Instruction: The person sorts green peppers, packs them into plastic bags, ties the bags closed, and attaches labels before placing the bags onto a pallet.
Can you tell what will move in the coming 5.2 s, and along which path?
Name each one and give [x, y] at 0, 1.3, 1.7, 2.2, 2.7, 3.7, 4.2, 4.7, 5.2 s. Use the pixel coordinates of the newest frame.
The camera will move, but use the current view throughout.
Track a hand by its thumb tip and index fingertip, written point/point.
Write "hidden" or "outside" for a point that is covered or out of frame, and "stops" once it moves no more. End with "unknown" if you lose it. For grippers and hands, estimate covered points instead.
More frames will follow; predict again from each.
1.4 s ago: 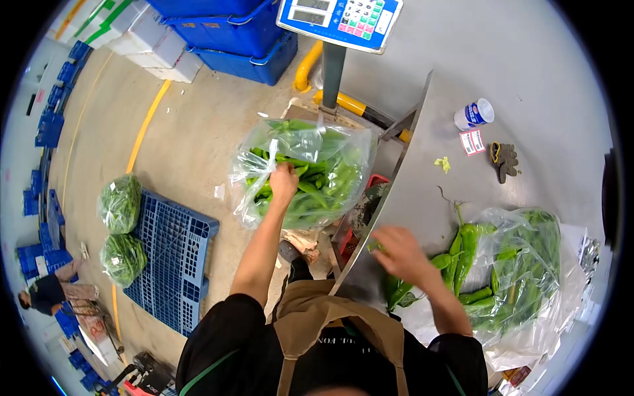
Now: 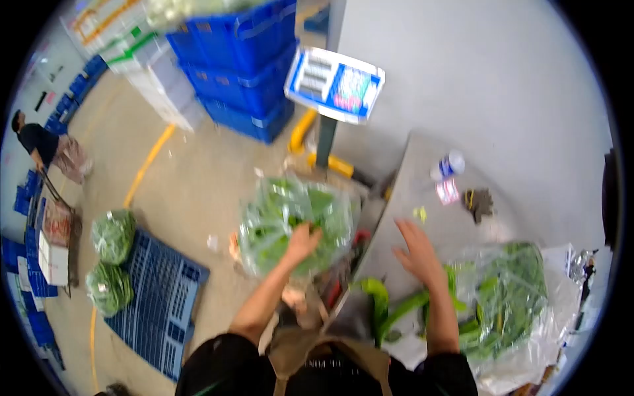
clear bag of green peppers: [297, 226] [295, 224] [294, 216] [297, 225] [300, 226] [285, 227] [282, 232] [273, 234] [278, 232]
long green pepper: hidden [265, 216] [297, 224] [325, 251] [351, 258] [413, 263] stops
left hand: [320, 231]/[311, 226] [269, 219]/[265, 210] [290, 215]/[290, 213] [296, 236]/[291, 229] [295, 239]/[289, 235] [322, 210]/[320, 209] [294, 180]/[294, 186] [289, 226]/[287, 206] [251, 206]/[250, 192]
right hand: [397, 249]/[400, 221] [343, 247]/[339, 235] [317, 249]/[315, 213] [342, 276]/[344, 267] [364, 286]/[364, 277] [322, 208]/[326, 176] [318, 189]/[313, 179] [309, 172]/[300, 177] [295, 155]/[295, 169]

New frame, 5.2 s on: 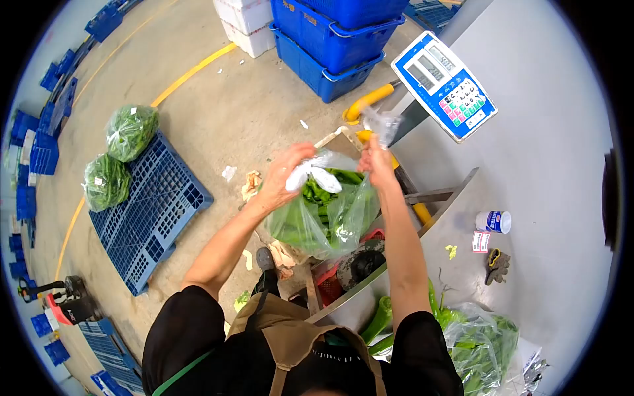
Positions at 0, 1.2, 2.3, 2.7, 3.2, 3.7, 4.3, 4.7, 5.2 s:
left hand: [309, 170]/[317, 154] [339, 166]/[339, 168] [323, 238]/[321, 225] [319, 240]/[328, 236] [346, 194]/[344, 184] [280, 169]/[282, 172] [273, 164]/[279, 159] [316, 234]/[313, 214] [347, 191]/[345, 184]
right hand: [373, 134]/[366, 148] [345, 162]/[348, 181] [351, 167]/[348, 168] [356, 191]/[352, 161] [366, 172]/[358, 167] [399, 156]/[391, 155] [348, 236]/[347, 231] [376, 225]/[369, 220] [355, 195]/[348, 189]

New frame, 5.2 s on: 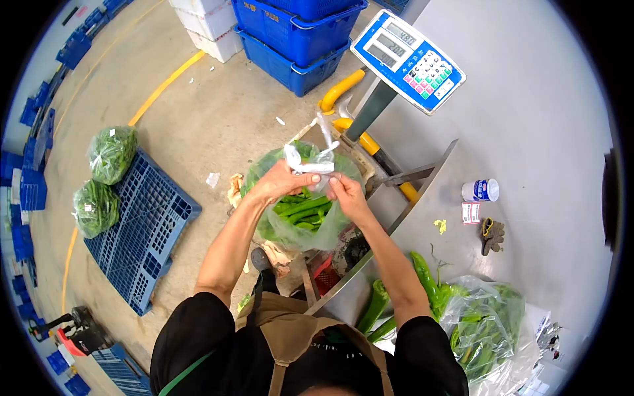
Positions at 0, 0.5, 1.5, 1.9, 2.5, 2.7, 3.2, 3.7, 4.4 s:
clear bag of green peppers: [302, 198] [300, 195] [306, 198] [301, 198] [300, 194] [298, 195] [291, 187] [297, 188] [286, 180]
left hand: [319, 179]/[318, 173] [319, 166]/[320, 166] [337, 211]/[351, 187] [318, 176]/[321, 174] [316, 198]/[319, 188] [321, 191]/[314, 199] [286, 166]/[286, 166] [269, 164]/[267, 166] [320, 170]/[315, 175]
right hand: [330, 182]/[322, 177] [321, 194]/[317, 187] [328, 197]/[327, 186] [339, 183]/[332, 181] [326, 204]/[328, 204] [323, 189]/[322, 186] [316, 189]/[322, 190] [342, 205]/[352, 209] [308, 141]/[318, 150]

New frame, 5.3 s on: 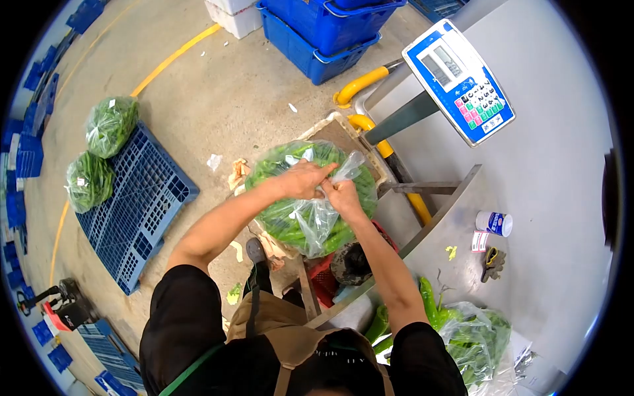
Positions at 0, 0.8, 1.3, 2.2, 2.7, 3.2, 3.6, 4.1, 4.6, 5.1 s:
red and white label sheet: [479, 241] [479, 241] [479, 241] [479, 241] [479, 241] [481, 241] [429, 266] [381, 262] [299, 290] [214, 236]
single barcode sticker: hidden hidden hidden hidden hidden hidden hidden [381, 240] [301, 267] [222, 225]
left hand: [318, 201]/[337, 168] [315, 191]/[320, 184] [311, 189]/[310, 194] [307, 175]/[306, 173] [288, 163]/[295, 150] [365, 231]/[370, 224] [435, 258]/[431, 250] [385, 249]/[384, 248] [294, 273]/[300, 270] [226, 217]/[233, 217]
right hand: [323, 182]/[327, 194] [332, 180]/[334, 187] [307, 194]/[319, 195] [318, 230]/[319, 230] [423, 255]/[424, 242] [476, 247]/[475, 253] [432, 284]/[430, 278] [395, 277]/[398, 259] [320, 300]/[319, 294] [217, 266]/[215, 264]

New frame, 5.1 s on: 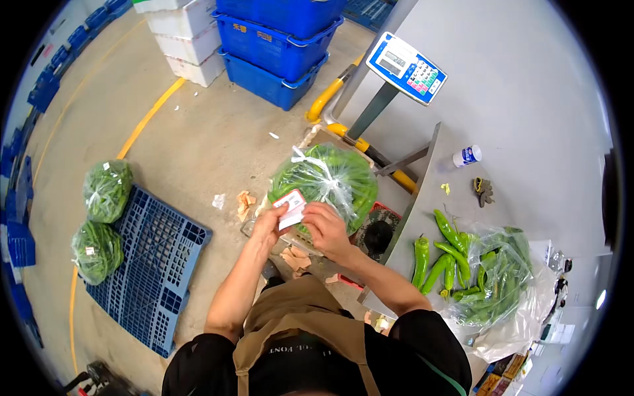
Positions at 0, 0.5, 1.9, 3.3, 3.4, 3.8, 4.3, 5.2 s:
clear bag of green peppers: [325, 186] [325, 186] [325, 186] [173, 231] [153, 232] [139, 239] [139, 239] hidden
red and white label sheet: [289, 210] [228, 242] [228, 268] [141, 297] [140, 306] [147, 303] [162, 249] [409, 311]
single barcode sticker: [290, 203] [360, 168] hidden hidden hidden [144, 227] [144, 227] hidden
left hand: [286, 203]/[289, 203] [222, 240]/[225, 241] [222, 267]/[223, 269] [141, 297]/[145, 295] [140, 307]/[144, 305] [146, 303]/[150, 302] [163, 246]/[169, 245] [358, 306]/[356, 306]
right hand: [307, 221]/[307, 217] [368, 163]/[371, 162] [335, 165]/[350, 162] [135, 216]/[139, 223] [130, 230]/[134, 236] [96, 255]/[100, 256] [168, 249]/[171, 249] [417, 321]/[421, 320]

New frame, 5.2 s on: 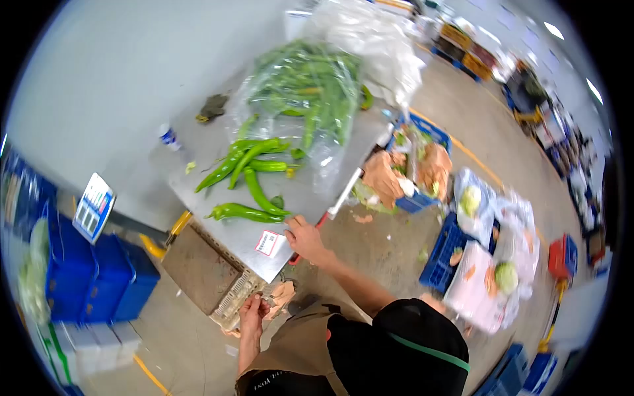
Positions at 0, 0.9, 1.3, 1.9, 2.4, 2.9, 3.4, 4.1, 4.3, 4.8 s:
empty translucent plastic bag: hidden [324, 180] [324, 180] [321, 177] [318, 183] [330, 186] [339, 195] [398, 195] [407, 201] [352, 230]
left hand: [257, 296]/[262, 294] [347, 211]/[344, 214] [326, 194]/[321, 194] [339, 181]/[338, 180] [323, 182]/[319, 182] [326, 176]/[322, 178] [324, 180]/[328, 186] [356, 178]/[371, 189] [377, 182]/[382, 193] [353, 228]/[355, 224]
right hand: [288, 231]/[289, 224] [348, 211]/[346, 212] [366, 225]/[365, 225] [361, 213]/[359, 211] [359, 203]/[360, 200] [345, 194]/[345, 191] [379, 197]/[376, 199] [435, 204]/[430, 205] [443, 210]/[440, 210] [372, 236]/[370, 233]

